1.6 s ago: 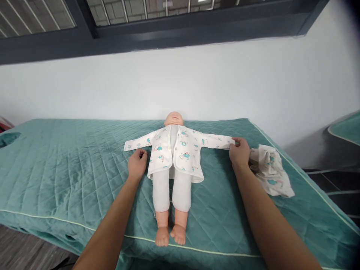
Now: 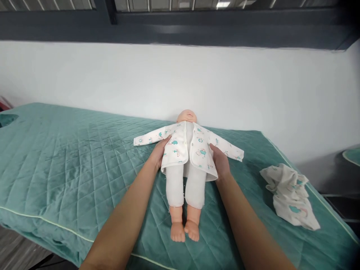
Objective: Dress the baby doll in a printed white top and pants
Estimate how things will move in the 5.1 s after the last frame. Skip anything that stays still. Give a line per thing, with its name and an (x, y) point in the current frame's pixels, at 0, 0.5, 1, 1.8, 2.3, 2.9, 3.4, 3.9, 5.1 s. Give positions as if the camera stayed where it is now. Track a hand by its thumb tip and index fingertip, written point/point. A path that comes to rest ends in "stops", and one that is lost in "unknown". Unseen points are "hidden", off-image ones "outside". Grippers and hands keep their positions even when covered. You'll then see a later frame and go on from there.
baby doll: (186, 164) (187, 154) stops
printed white baby top: (188, 149) (190, 143) (190, 144) (189, 144) (189, 144) (189, 144) (189, 141) (191, 142) (185, 141)
left hand: (173, 135)/(178, 137) (175, 131)/(178, 131) (172, 130)/(177, 131) (142, 129)/(146, 127) (138, 131)/(141, 127) (141, 134)/(131, 130) (163, 162)/(165, 149) (169, 160)/(167, 149) (160, 144)/(161, 147)
right hand: (208, 144)/(202, 141) (207, 138)/(201, 138) (208, 139)/(202, 137) (221, 141)/(219, 138) (230, 143)/(230, 141) (236, 148)/(246, 144) (203, 159)/(206, 146) (206, 172)/(205, 159) (207, 153)/(207, 157)

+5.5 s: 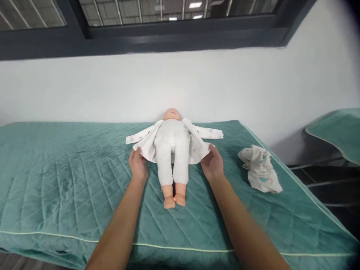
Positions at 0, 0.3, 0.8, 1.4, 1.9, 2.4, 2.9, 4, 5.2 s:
printed white baby pants: (260, 169) (260, 169) (256, 164) (156, 185) (130, 183) (48, 210) hidden (135, 211) (168, 205)
right hand: (209, 144)/(208, 144) (214, 162)/(212, 163) (252, 171)/(260, 167) (183, 200)/(164, 192) (150, 201)/(151, 171) (103, 144)/(131, 132) unknown

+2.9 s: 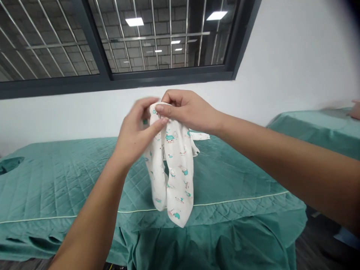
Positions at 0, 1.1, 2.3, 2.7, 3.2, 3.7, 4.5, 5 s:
printed white baby pants: (170, 161) (173, 158) (180, 178) (183, 183) (185, 180) (181, 169) (178, 164) (174, 161)
left hand: (165, 116)/(148, 101) (173, 149)/(177, 144) (185, 164)/(183, 166) (190, 171)/(189, 172) (193, 167)/(193, 168) (183, 156)/(184, 153) (177, 151)/(176, 148) (172, 148)/(171, 145)
right hand: (152, 107)/(169, 113) (173, 129)/(173, 134) (186, 165)/(183, 161) (188, 173)/(188, 168) (193, 170)/(194, 172) (195, 159)/(195, 161) (190, 154)/(190, 154) (184, 153)/(184, 148)

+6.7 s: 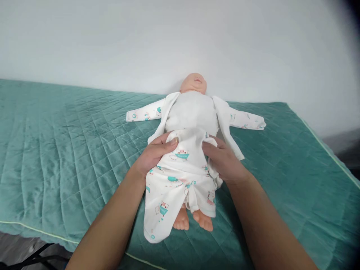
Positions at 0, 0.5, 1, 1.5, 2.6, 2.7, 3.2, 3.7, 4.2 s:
printed white baby pants: (180, 178) (183, 184) (177, 184) (187, 186) (190, 176) (190, 176) (192, 178) (185, 207) (184, 217)
left hand: (181, 140)/(186, 140) (192, 175)/(194, 168) (184, 148)/(187, 145) (191, 174)/(195, 162) (188, 180)/(195, 159) (189, 177)/(194, 161) (189, 170)/(190, 158) (184, 232)/(183, 203) (174, 258)/(167, 239)
right hand: (193, 145)/(190, 142) (202, 131)/(190, 137) (184, 178)/(176, 158) (195, 143)/(189, 142) (196, 151)/(190, 144) (195, 151)/(189, 145) (189, 159)/(183, 144) (180, 181)/(177, 174) (189, 183)/(183, 181)

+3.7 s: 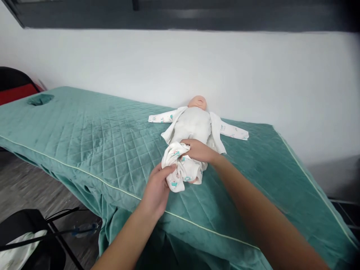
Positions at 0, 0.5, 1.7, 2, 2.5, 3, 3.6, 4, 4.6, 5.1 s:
printed white baby pants: (181, 165) (179, 177) (178, 165) (177, 162) (182, 156) (184, 155) stops
left hand: (178, 162)/(180, 158) (171, 183)/(168, 183) unknown
right hand: (180, 155)/(179, 153) (186, 163)/(181, 161) (182, 164)/(182, 156) (183, 160)/(181, 154) (187, 146)/(186, 146) (187, 144)/(187, 141) (187, 143)/(188, 138) (190, 144)/(190, 140) stops

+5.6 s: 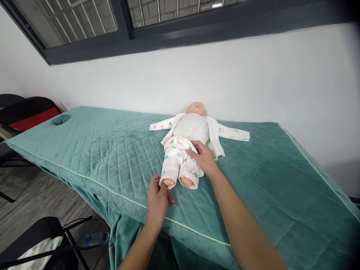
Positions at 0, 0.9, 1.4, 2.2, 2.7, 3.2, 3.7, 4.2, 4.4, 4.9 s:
printed white baby top: (193, 131) (192, 132) (189, 130) (190, 131) (188, 125) stops
printed white baby pants: (181, 160) (180, 164) (180, 164) (180, 164) (180, 164) (180, 164) (181, 166) (180, 162) (180, 161) (186, 155)
left hand: (169, 178)/(165, 178) (173, 129)/(173, 129) (165, 123)/(163, 123) (158, 130)/(156, 128) (173, 133)/(173, 138) (175, 134)/(174, 136) (179, 150)/(179, 150) (179, 140)/(176, 142) (179, 135)/(176, 137) (171, 127)/(167, 130)
right hand: (186, 149)/(187, 145) (219, 137)/(222, 137) (216, 132)/(220, 133) (232, 140)/(235, 140) (206, 141)/(205, 144) (206, 136)/(208, 142) (183, 145)/(192, 152) (183, 148)/(185, 149) (188, 146)/(186, 145) (207, 137)/(205, 135)

